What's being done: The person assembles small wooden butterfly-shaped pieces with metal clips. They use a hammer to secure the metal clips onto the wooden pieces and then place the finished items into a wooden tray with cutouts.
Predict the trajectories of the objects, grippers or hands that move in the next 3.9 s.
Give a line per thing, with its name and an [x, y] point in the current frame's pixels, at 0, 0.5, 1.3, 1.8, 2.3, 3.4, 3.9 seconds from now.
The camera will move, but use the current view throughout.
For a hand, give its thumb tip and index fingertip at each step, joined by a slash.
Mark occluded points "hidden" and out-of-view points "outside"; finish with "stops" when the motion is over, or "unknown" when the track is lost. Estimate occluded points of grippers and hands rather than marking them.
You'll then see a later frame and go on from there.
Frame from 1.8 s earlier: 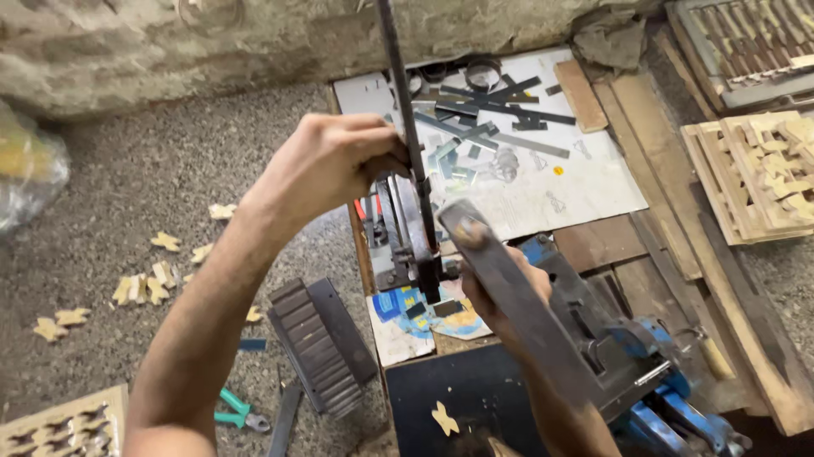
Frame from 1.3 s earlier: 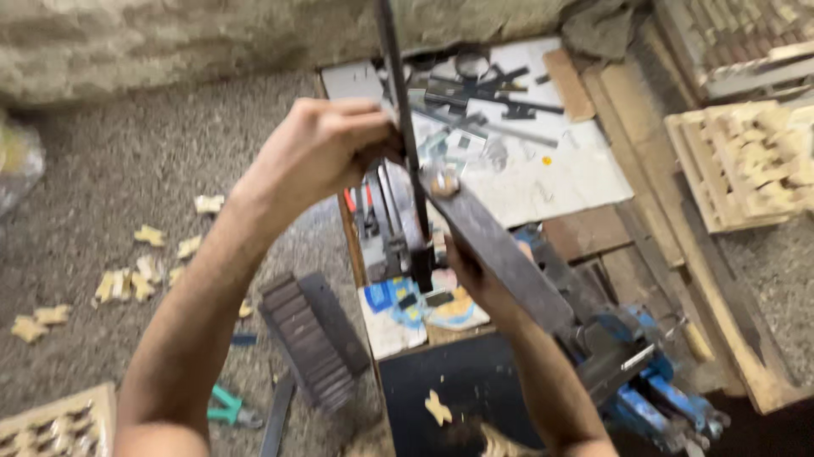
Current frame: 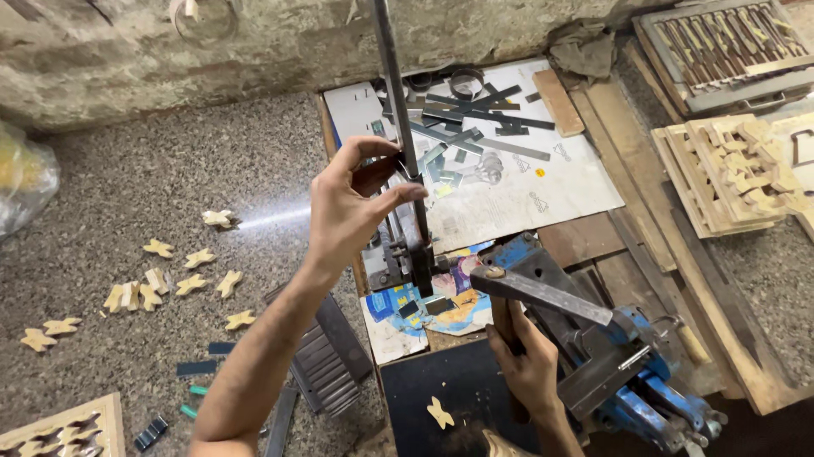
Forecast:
wooden-handled hammer: [509, 328] [508, 329] [512, 330] [515, 352] [506, 350] [491, 231] [509, 211]
left hand: [422, 195]/[397, 150] [418, 179]/[390, 134] [419, 176]/[395, 145] [414, 173]/[390, 144] [418, 189]/[402, 145] [394, 156]/[402, 140] [392, 158]/[399, 143]
right hand: [491, 332]/[515, 293] [495, 333]/[511, 292] [503, 332]/[514, 291] [506, 360]/[522, 319] [498, 362]/[512, 321] [495, 222]/[486, 181] [492, 221]/[484, 191]

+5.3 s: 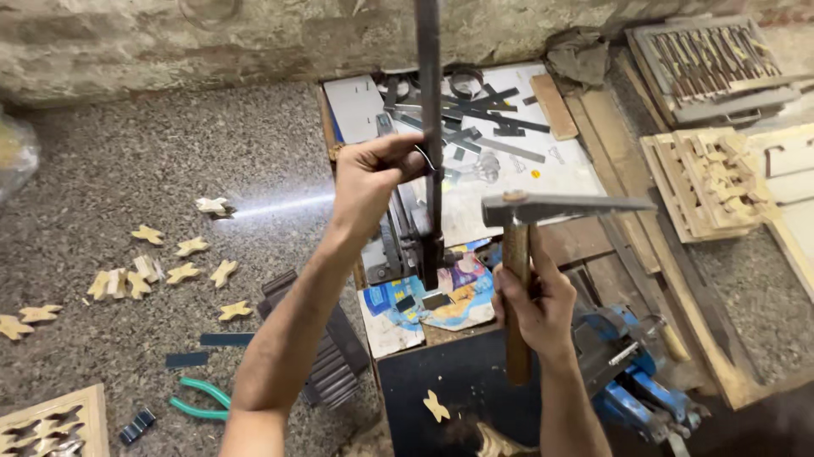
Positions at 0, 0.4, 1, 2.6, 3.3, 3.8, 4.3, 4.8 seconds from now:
wooden-handled hammer: [516, 273] [501, 342] [490, 408] [472, 410] stops
bent metal strip clip: [426, 159] [426, 173] [427, 136] [418, 118] outside [388, 105] [381, 242] [373, 375]
left hand: [415, 163]/[424, 138] [417, 174]/[420, 149] [419, 145]/[412, 127] [419, 132]/[423, 109] outside unknown
right hand: [504, 278]/[527, 228] [494, 354]/[499, 317] [476, 396]/[484, 360] [388, 131]/[412, 124] outside unknown

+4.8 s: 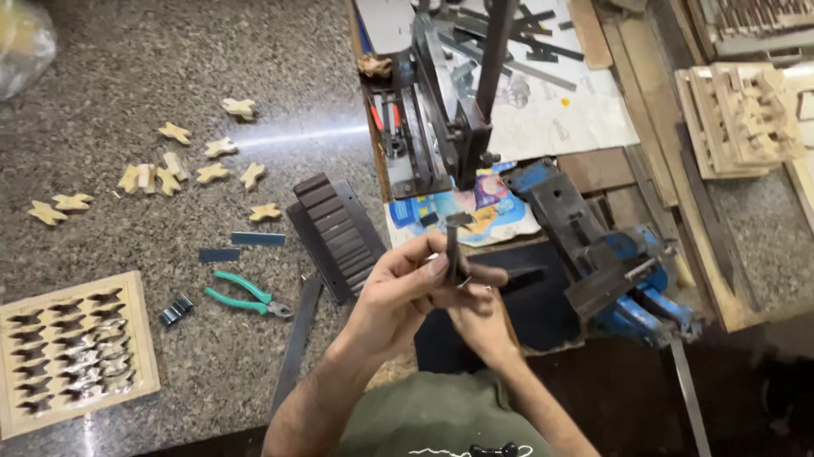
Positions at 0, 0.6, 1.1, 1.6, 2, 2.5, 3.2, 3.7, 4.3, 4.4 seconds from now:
bent metal strip clip: [454, 254] [484, 331] [481, 330] [479, 325] [477, 313] [487, 326] [480, 319] [485, 330] stops
wooden butterfly piece: [465, 306] [481, 289] [546, 314] [540, 337] [545, 334] [520, 333] [519, 327] [506, 339] stops
left hand: [436, 259]/[462, 262] [471, 345]/[487, 337] [470, 339]/[486, 327] [466, 331]/[477, 326] [467, 325]/[475, 313] [475, 333]/[483, 317] [470, 328]/[475, 312] [474, 337]/[476, 322] [479, 338]/[479, 329] [481, 337]/[481, 332]
right hand: [445, 298]/[449, 288] [480, 295]/[480, 279] [557, 323]/[559, 278] [538, 361]/[538, 291] [537, 351]/[544, 289] [527, 333]/[534, 291] [524, 339]/[535, 317] [517, 360]/[531, 316] [507, 358]/[529, 318] [505, 359]/[526, 316]

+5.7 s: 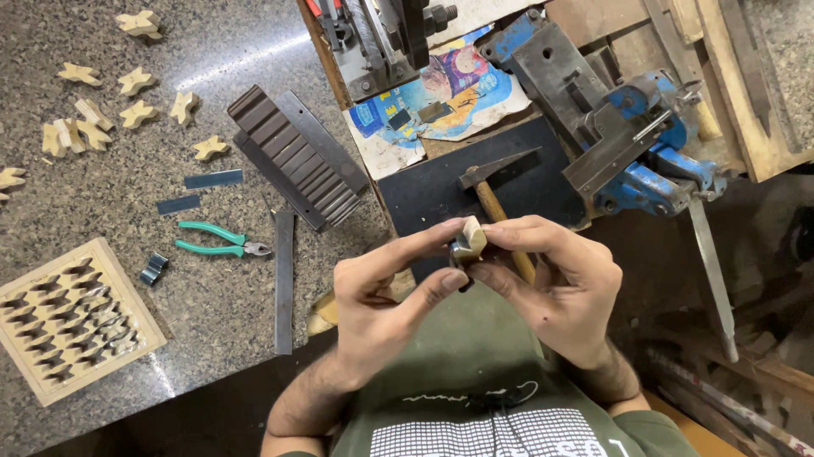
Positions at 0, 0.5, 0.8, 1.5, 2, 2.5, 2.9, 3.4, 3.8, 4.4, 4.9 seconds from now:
wooden-handled hammer: [495, 213] [495, 213] [495, 213] [495, 213] [495, 213] [495, 213] [495, 213] [490, 219] [428, 265] [413, 263] [392, 249]
bent metal strip clip: [457, 256] [449, 242] [450, 242] [438, 241] [399, 243] [384, 265] [353, 257] [318, 212] [319, 206] [312, 199] [312, 200]
wooden butterfly piece: [471, 242] [468, 252] [474, 248] [466, 250] [437, 223] stops
left hand: [460, 276]/[452, 219] [449, 266]/[444, 213] [451, 264]/[444, 211] [431, 248]/[432, 213] [384, 242]/[390, 225] [383, 283]/[373, 255] [343, 262]/[336, 246] [310, 217]/[306, 207] [312, 211]/[306, 204] [307, 206]/[301, 200] [306, 205]/[301, 198]
right hand: [479, 271]/[494, 234] [462, 296]/[487, 236] [451, 285]/[482, 250] [460, 290]/[484, 258] [438, 242]/[446, 210] [402, 265]/[392, 255] [370, 255]/[363, 241] [488, 247]/[503, 225] [433, 313]/[445, 277] [407, 300]/[408, 273] [412, 298]/[413, 269]

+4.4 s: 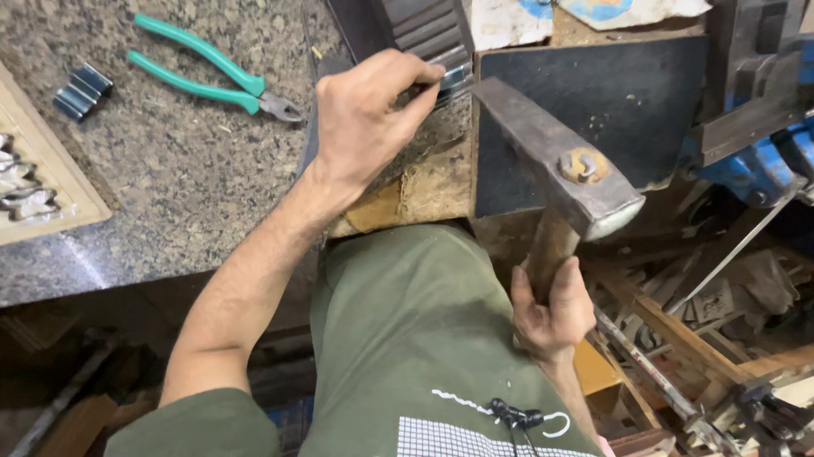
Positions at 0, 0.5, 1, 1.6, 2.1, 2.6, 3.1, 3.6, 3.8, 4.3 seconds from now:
wooden-handled hammer: [560, 222] [519, 188] [544, 219] [535, 221] [582, 180] [669, 180] stops
bent metal strip clip: [449, 79] [448, 81] [451, 83] [447, 81] [439, 80] [591, 292] [597, 253] [616, 251] [630, 257] [656, 293]
wooden butterfly piece: [519, 146] [519, 146] [519, 146] [519, 146] [519, 146] [519, 146] [519, 146] [583, 182] [613, 238] [599, 274]
left hand: [431, 88]/[431, 75] [434, 85]/[433, 70] [432, 84]/[432, 71] [430, 83]/[428, 68] [415, 97]/[415, 77] [548, 286]/[551, 282] [588, 252]/[588, 203] [603, 244]/[608, 205] [617, 253]/[619, 218] [620, 286]/[666, 272]
right hand: [512, 255]/[556, 236] [513, 252]/[551, 227] [509, 254]/[541, 233] [505, 253]/[536, 227] [574, 227]/[604, 202] [614, 324]/[670, 265] [596, 187]/[621, 141] [631, 207]/[648, 160] [703, 294]/[737, 231] [682, 327]/[720, 275]

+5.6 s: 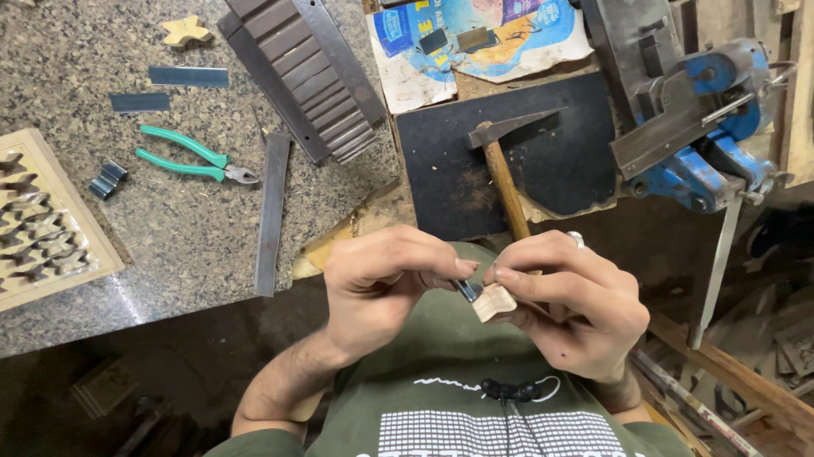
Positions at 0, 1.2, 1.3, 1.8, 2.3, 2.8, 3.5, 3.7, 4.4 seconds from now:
bent metal strip clip: [467, 287] [461, 285] [458, 280] [508, 314] [523, 357] [485, 346] [183, 340] [97, 327] [22, 291]
wooden butterfly piece: [493, 302] [480, 289] [478, 286] [522, 330] [544, 330] [509, 335] [201, 347] [92, 390] [58, 232]
left hand: [429, 275]/[458, 266] [449, 276]/[454, 266] [447, 275]/[453, 258] [487, 364]/[497, 323] [499, 384]/[516, 326] [485, 374]/[487, 308] [182, 350]/[175, 340] [82, 324]/[77, 320] [18, 300]/[24, 285]
right hand: [488, 309]/[504, 273] [489, 307]/[497, 266] [488, 305]/[496, 262] [510, 348]/[525, 338] [512, 359]/[533, 370] [486, 343]/[501, 344] [208, 354]/[181, 335] [99, 380]/[69, 364] [47, 201]/[1, 180]

